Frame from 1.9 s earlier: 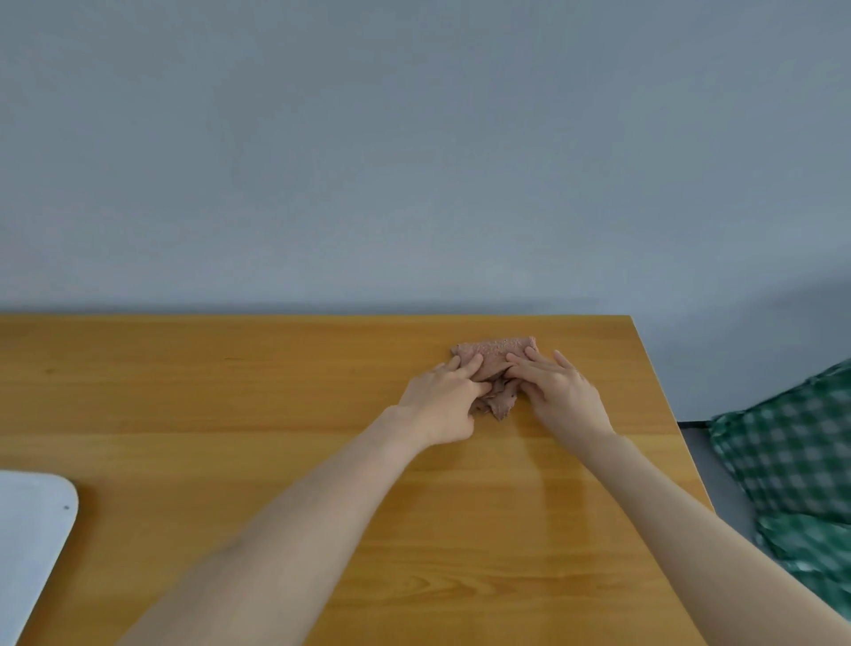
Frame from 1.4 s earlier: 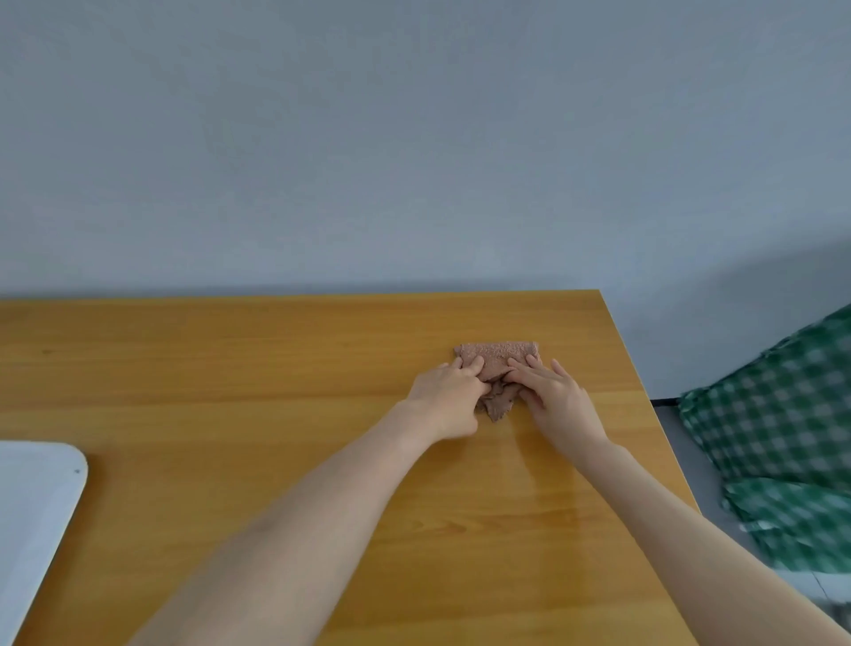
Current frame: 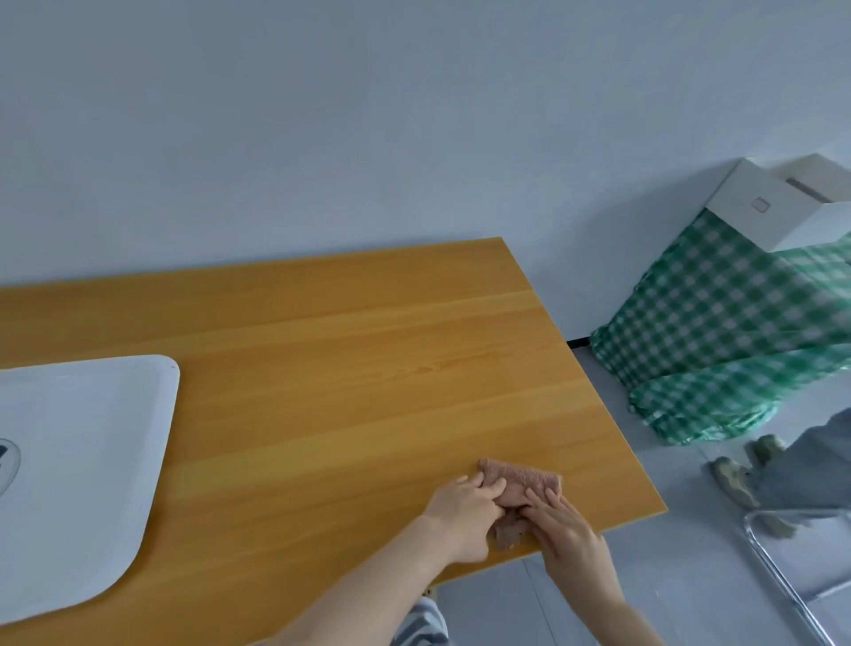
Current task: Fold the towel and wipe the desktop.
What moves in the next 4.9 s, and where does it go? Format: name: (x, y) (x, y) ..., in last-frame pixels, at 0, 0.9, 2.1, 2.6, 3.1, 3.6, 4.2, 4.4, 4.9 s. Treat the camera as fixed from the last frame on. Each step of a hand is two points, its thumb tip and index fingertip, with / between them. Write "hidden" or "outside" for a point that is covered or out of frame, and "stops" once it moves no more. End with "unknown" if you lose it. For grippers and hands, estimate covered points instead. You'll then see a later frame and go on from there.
pinkish-brown towel: (517, 495) (207, 545) (384, 281) (276, 291) (379, 272) (356, 335) (250, 403) (227, 440) (409, 474)
left hand: (482, 522)/(504, 499) (104, 634)/(147, 625) (291, 338)/(297, 300) (185, 375)/(171, 369) (184, 356)/(171, 359) (176, 400)/(158, 393) (138, 479)/(144, 455) (136, 486)/(139, 460) (141, 506)/(155, 460)
right hand: (536, 528)/(519, 522) (206, 588)/(209, 547) (379, 298)/(385, 284) (279, 318)/(285, 296) (351, 288)/(375, 279) (330, 367)/(368, 376) (207, 438)/(255, 429) (212, 488)/(245, 488) (376, 500)/(408, 473)

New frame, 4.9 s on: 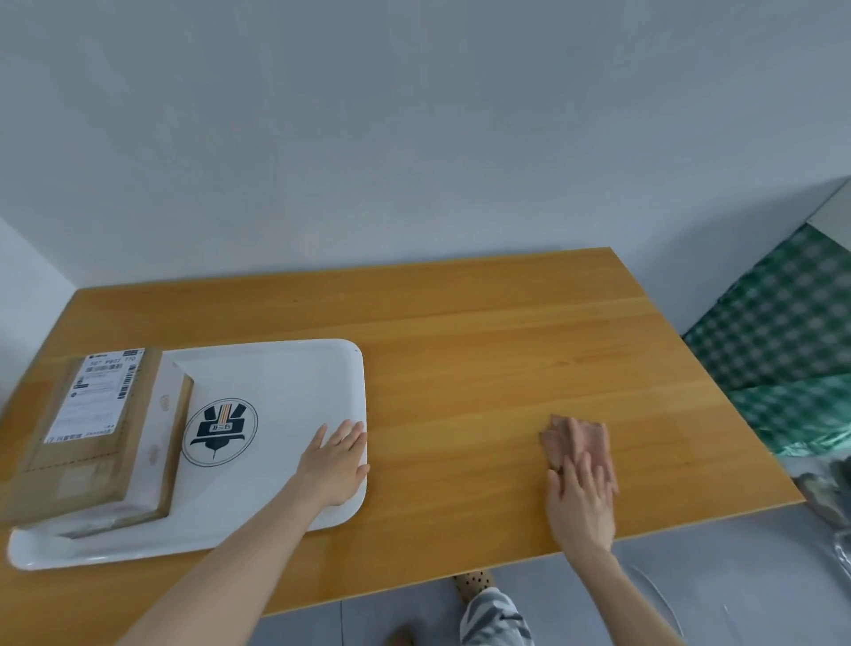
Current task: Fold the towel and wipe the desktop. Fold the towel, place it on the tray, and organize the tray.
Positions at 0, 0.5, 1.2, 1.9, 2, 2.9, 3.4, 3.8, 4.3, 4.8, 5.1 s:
pinkish-brown towel: (577, 449) (479, 483) (550, 442) (428, 262) (431, 241) (337, 200) (254, 149) (239, 207) (215, 209) (215, 188) (212, 165)
left hand: (365, 457)/(363, 423) (363, 452)/(364, 424) (351, 431)/(355, 417) (400, 218)/(414, 212) (395, 192)/(409, 196) (254, 90)/(270, 155) (92, 80)/(244, 143) (167, 160)/(179, 164) (137, 143)/(130, 143) (128, 127)/(127, 99) (123, 112)/(122, 96)
right hand: (553, 468)/(570, 449) (503, 520)/(492, 513) (571, 424)/(564, 418) (475, 235)/(462, 218) (466, 191)/(456, 191) (308, 78)/(286, 87) (255, 29)/(248, 18) (290, 189)/(271, 115) (295, 170)/(305, 151) (292, 134)/(294, 83) (299, 107)/(287, 90)

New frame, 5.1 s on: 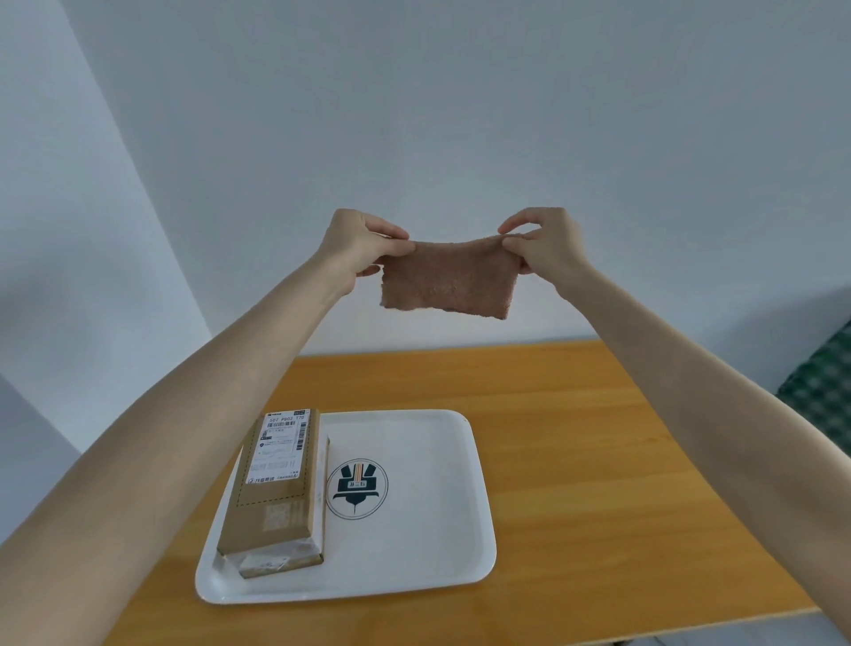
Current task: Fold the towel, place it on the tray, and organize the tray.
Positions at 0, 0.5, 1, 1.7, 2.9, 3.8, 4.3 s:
pinkish-brown towel: (449, 277) (438, 282) (443, 290) (421, 326) (416, 285) (417, 311) (422, 305)
left hand: (413, 248)/(408, 239) (396, 257)/(393, 247) (384, 268)/(382, 277) (429, 279)/(429, 290) (379, 273)/(382, 259) (380, 296)/(404, 290) (384, 273)/(389, 274)
right hand: (509, 243)/(501, 233) (497, 246)/(485, 240) (486, 216)/(484, 225) (472, 252)/(466, 269) (474, 266)/(466, 215) (452, 323)/(438, 301) (476, 281)/(455, 269)

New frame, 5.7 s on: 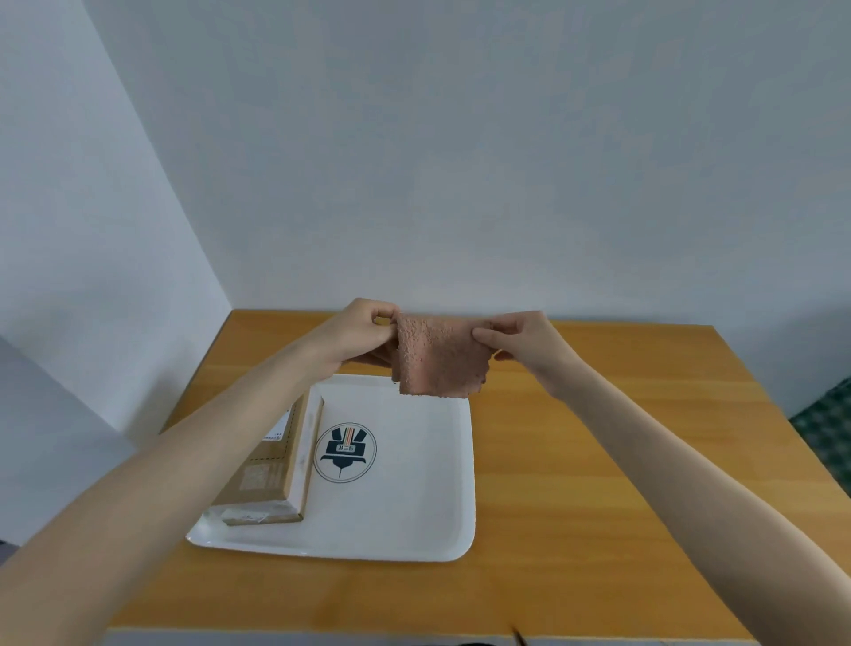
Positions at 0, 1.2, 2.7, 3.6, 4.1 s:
pinkish-brown towel: (440, 354) (392, 507) (382, 511) stops
cardboard box with shipping label: (267, 456) (267, 456) (263, 439) stops
left hand: (392, 333)/(415, 340) (361, 497)/(356, 479) (244, 424)/(253, 388) (226, 412)/(232, 410) (202, 499)/(201, 493)
right hand: (475, 333)/(467, 334) (430, 502)/(422, 469) (282, 425)/(307, 391) (328, 418)/(349, 404) (460, 487)/(475, 484)

